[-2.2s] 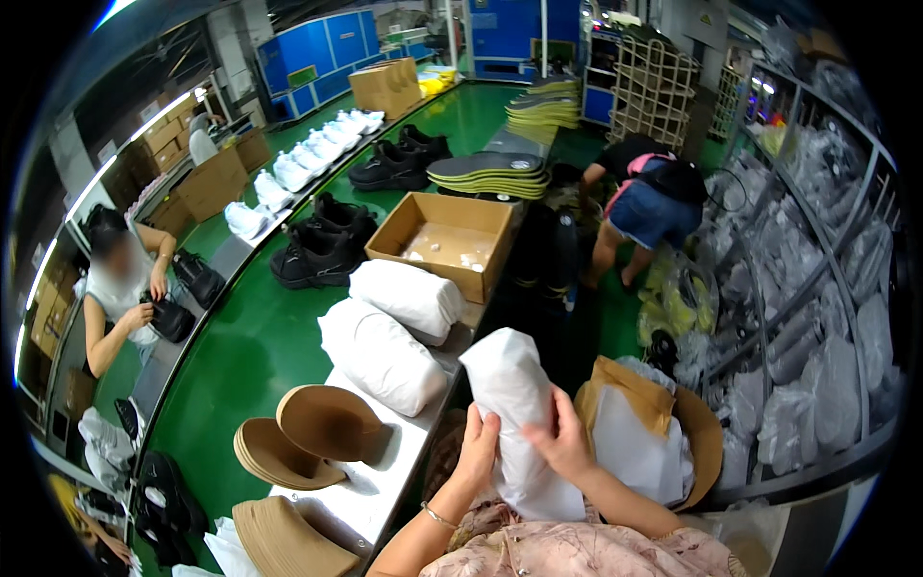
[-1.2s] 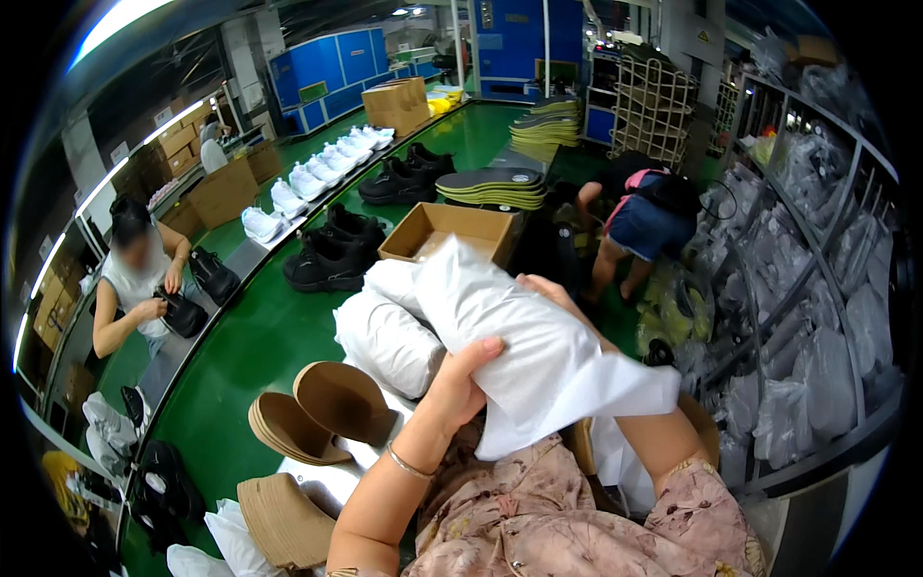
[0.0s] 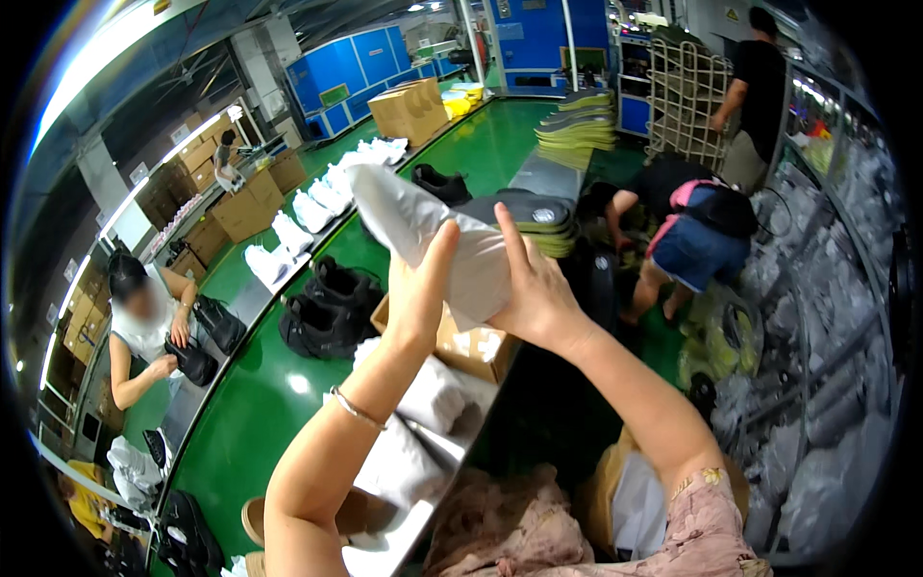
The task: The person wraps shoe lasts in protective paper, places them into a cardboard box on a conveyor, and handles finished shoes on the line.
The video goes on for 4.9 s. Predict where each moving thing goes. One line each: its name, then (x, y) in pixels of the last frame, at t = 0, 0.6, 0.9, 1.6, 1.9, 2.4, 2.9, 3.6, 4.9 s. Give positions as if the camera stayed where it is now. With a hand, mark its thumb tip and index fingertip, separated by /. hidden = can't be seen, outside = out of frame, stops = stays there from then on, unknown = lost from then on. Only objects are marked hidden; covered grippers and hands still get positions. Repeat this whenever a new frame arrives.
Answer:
white paper shoe stuffing: (433, 238) (405, 204) (363, 211) (344, 216) (304, 236) (278, 301) (261, 331) (259, 303) (299, 324)
left hand: (446, 228)/(445, 227) (380, 201)/(405, 197) (358, 201)/(367, 215) (320, 229)/(352, 211) (286, 263)/(307, 236) (269, 321)/(289, 297) (260, 332)/(276, 320) (247, 332)/(257, 306) (280, 336)/(299, 326)
right hand: (479, 312)/(506, 206) (466, 218)/(468, 191) (409, 214)/(441, 197) (395, 218)/(387, 195) (339, 246)/(327, 224) (318, 264)/(304, 275) (295, 276)/(300, 293) (294, 267)/(277, 277) (337, 326)/(346, 289)

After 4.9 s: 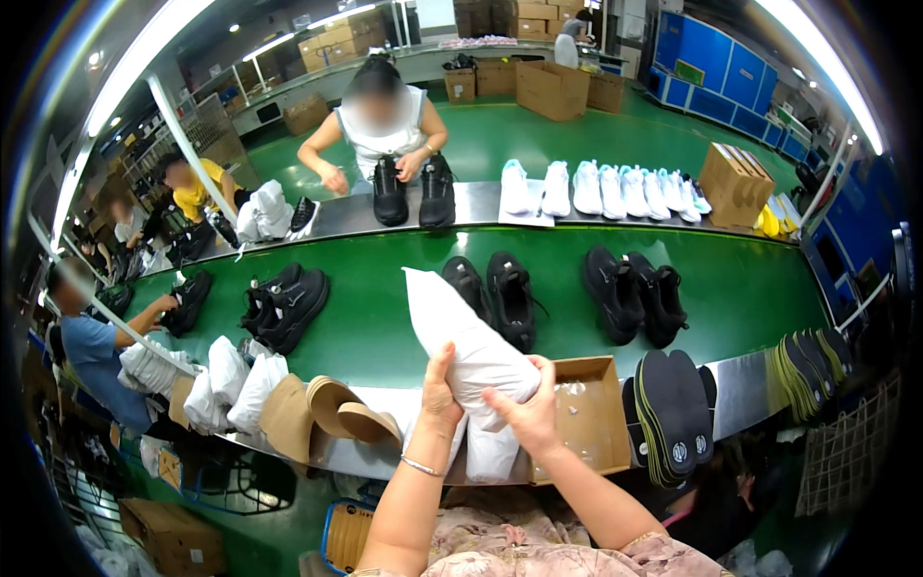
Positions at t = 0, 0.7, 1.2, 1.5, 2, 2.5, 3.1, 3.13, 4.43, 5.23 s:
white paper shoe stuffing: (470, 349) (479, 329) (483, 362) (489, 342) (526, 349) (482, 325) (455, 312) (455, 313) (447, 307) (439, 304)
black sneaker: (464, 286) (464, 286) (464, 286) (464, 286) (455, 302) (447, 286) (442, 298) (443, 298) (443, 299) (430, 309)
left hand: (449, 345)/(472, 337) (418, 313)/(393, 293) (458, 310)/(470, 324) (459, 300)/(471, 318) (474, 315)/(471, 304) (446, 303)/(432, 285) (449, 291)/(444, 289) (450, 290)/(445, 291) (444, 290)/(438, 295) (257, 375)/(247, 375)
right hand: (486, 392)/(524, 361) (498, 372)/(527, 340) (487, 376)/(518, 355) (497, 351)/(524, 343) (544, 369)/(572, 346) (499, 345)/(519, 321) (456, 334)/(465, 306) (456, 334)/(465, 306) (450, 321)/(455, 299) (406, 336)/(406, 318)

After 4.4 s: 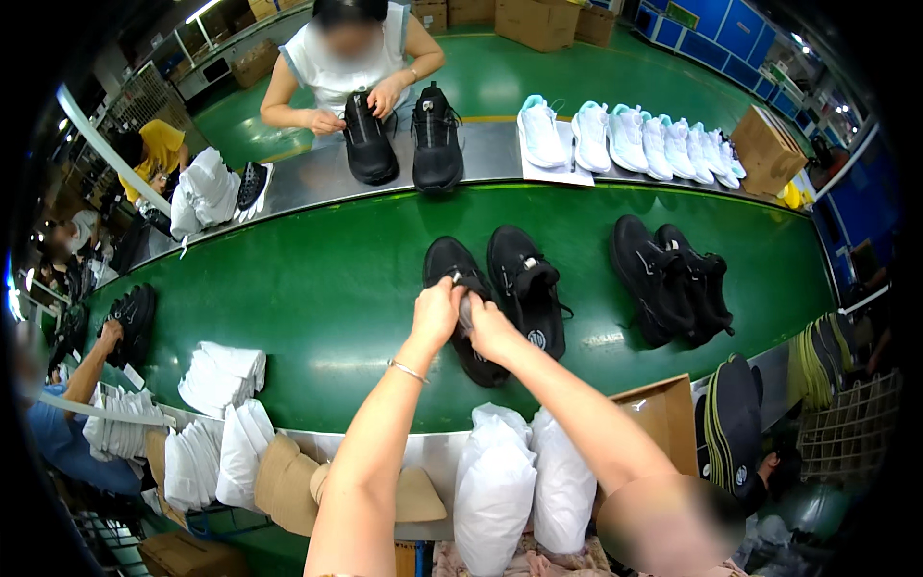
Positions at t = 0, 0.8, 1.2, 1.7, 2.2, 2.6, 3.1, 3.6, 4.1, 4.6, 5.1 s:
white paper shoe stuffing: (467, 310) (406, 334) stops
black sneaker: (461, 300) (403, 332) stops
stack of white paper stuffing: (222, 376) (222, 376) (222, 376) (208, 347) (217, 453) (237, 467) (224, 461) (209, 472) (206, 477) (190, 466) (202, 475)
left hand: (463, 287)/(452, 293) (231, 435)/(218, 432) (214, 402)/(207, 410) (195, 358)/(203, 356) (202, 447)/(211, 443) (222, 452)/(243, 457) (205, 483)/(232, 469) (196, 514)/(199, 506) (201, 536)/(206, 520) (202, 503)/(187, 504) (223, 510)/(198, 522)
right hand: (473, 329)/(477, 296) (441, 405)/(434, 371) (263, 376)/(278, 340) (240, 343)/(260, 331) (200, 449)/(239, 413) (210, 471)/(250, 431) (202, 449)/(251, 430) (198, 454)/(240, 446) (201, 456)/(241, 440) (182, 424)/(198, 424) (188, 428)/(219, 411)

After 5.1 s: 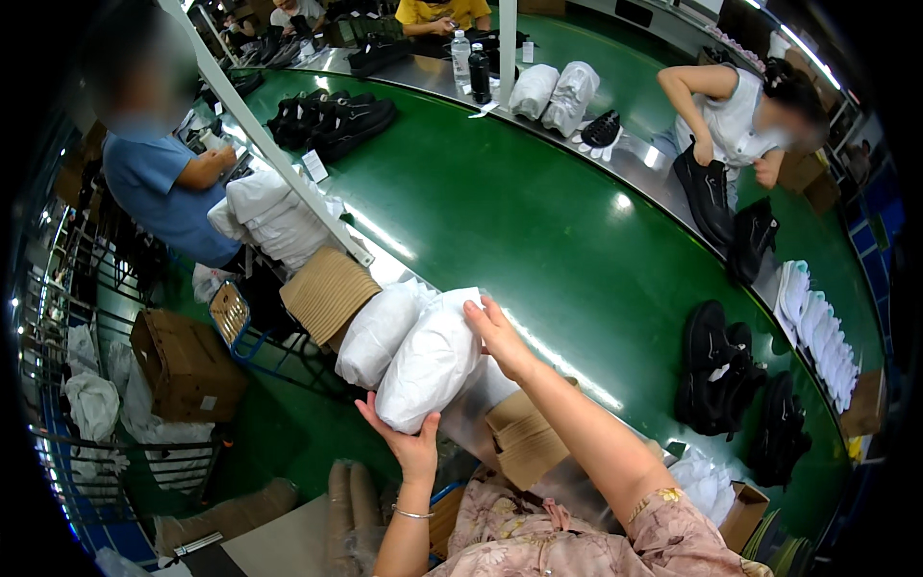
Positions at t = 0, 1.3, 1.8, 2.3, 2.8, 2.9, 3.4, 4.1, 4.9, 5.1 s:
stack of white paper stuffing: (431, 359) (438, 334) stops
white paper shoe stuffing: hidden hidden (703, 517) (703, 517) (707, 523) (719, 534) (731, 494) (760, 466) (750, 446) (749, 411)
black sneaker: (740, 375) (740, 375) (740, 375) (740, 375) (740, 375) (740, 375) (740, 375) (736, 368) (717, 368) (717, 353)
left hand: (441, 416)/(358, 401) (399, 403)/(344, 394) (482, 433)/(472, 416) (671, 521)/(681, 499) (674, 529)/(682, 504) (697, 525)/(696, 496) (748, 450)/(736, 453) (723, 392)/(725, 380) (734, 330)/(719, 313) (703, 354)/(713, 332)
right hand: (469, 304)/(483, 301) (710, 371)/(694, 363) (792, 444)/(789, 430) (676, 559)/(700, 556) (664, 550)/(689, 553) (676, 560)/(703, 561) (710, 529)/(717, 510) (737, 490)/(746, 488) (725, 477)/(734, 474) (731, 430)/(743, 427)

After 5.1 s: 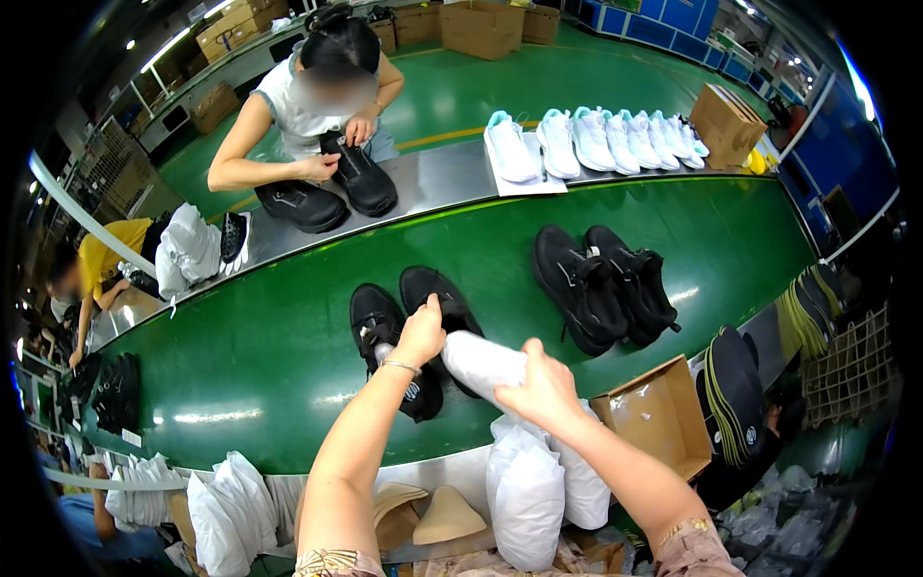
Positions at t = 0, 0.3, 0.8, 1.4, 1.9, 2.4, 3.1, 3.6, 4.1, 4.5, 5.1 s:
white paper shoe stuffing: (487, 366) (458, 338) (450, 337) hidden hidden hidden (424, 351) stops
black sneaker: (441, 317) (444, 311) (441, 313) (439, 318) (434, 318) (431, 320) (423, 345) stops
white paper shoe stuffing: (525, 493) (525, 493) (525, 493) (525, 493) (525, 493) (525, 493) (525, 493) (534, 478) (543, 486) (578, 488) (563, 516)
left hand: (438, 327)/(433, 296) (432, 321)/(438, 300) (431, 321)/(435, 312) (426, 324)/(430, 309) (443, 329)/(435, 326) (432, 326)/(427, 319) (519, 506)/(485, 480) (533, 512)/(501, 495) (506, 490)/(513, 492) (498, 491)/(485, 484) (553, 474)/(571, 460)
right hand: (506, 387)/(531, 362) (460, 362)/(472, 338) (457, 356)/(468, 330) (451, 340)/(459, 326) (449, 346)/(457, 337) (437, 344)/(444, 332) (533, 541)/(558, 507) (518, 544)/(565, 505) (551, 538)/(563, 500) (579, 539)/(589, 498) (590, 559)/(565, 515)

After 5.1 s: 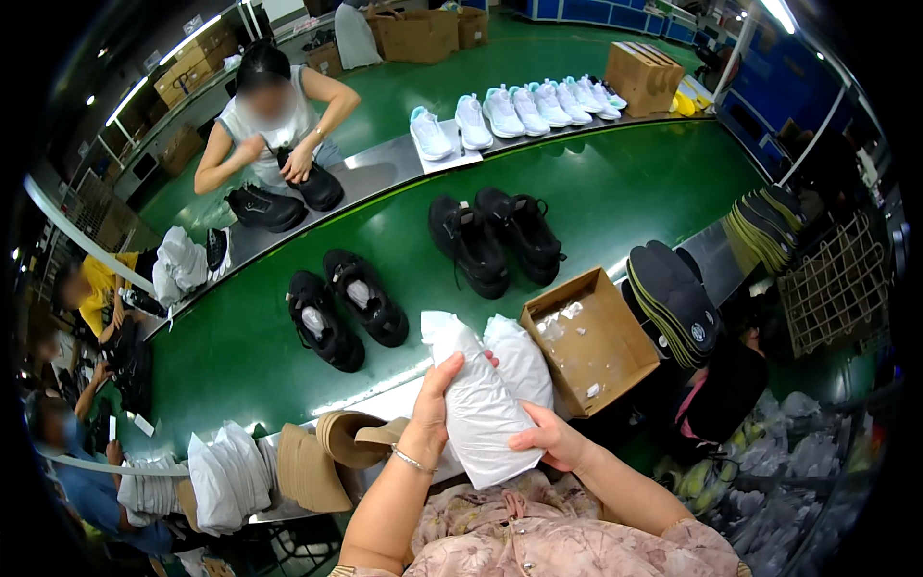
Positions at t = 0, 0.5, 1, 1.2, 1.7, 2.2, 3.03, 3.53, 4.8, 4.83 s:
white paper shoe stuffing: (477, 400) (490, 328) (509, 268) (483, 249) (467, 252) (461, 250) (450, 248) stops
black sneaker: (467, 245) (467, 245) (456, 236) (456, 244) (454, 243) (450, 239) (450, 255) stops
white paper shoe stuffing: (519, 364) (519, 364) (519, 364) (519, 364) (519, 364) (519, 364) (519, 364) (519, 364) (534, 379) (535, 379)
left hand: (455, 355)/(482, 355) (465, 286)/(454, 290) (457, 242)/(432, 243) (462, 231)/(446, 216) (463, 235)/(460, 235) (459, 234)/(458, 234) (446, 231)/(434, 223) (488, 353)/(479, 337) (518, 359)/(496, 353) (518, 360)/(497, 353)
right hand: (512, 441)/(490, 409) (510, 362)/(524, 340) (524, 296)/(553, 272) (504, 281)/(515, 251) (474, 274)/(481, 249) (466, 256)/(472, 250) (497, 261)/(503, 238) (525, 444)/(561, 415) (543, 432)/(565, 406) (544, 433)/(566, 406)

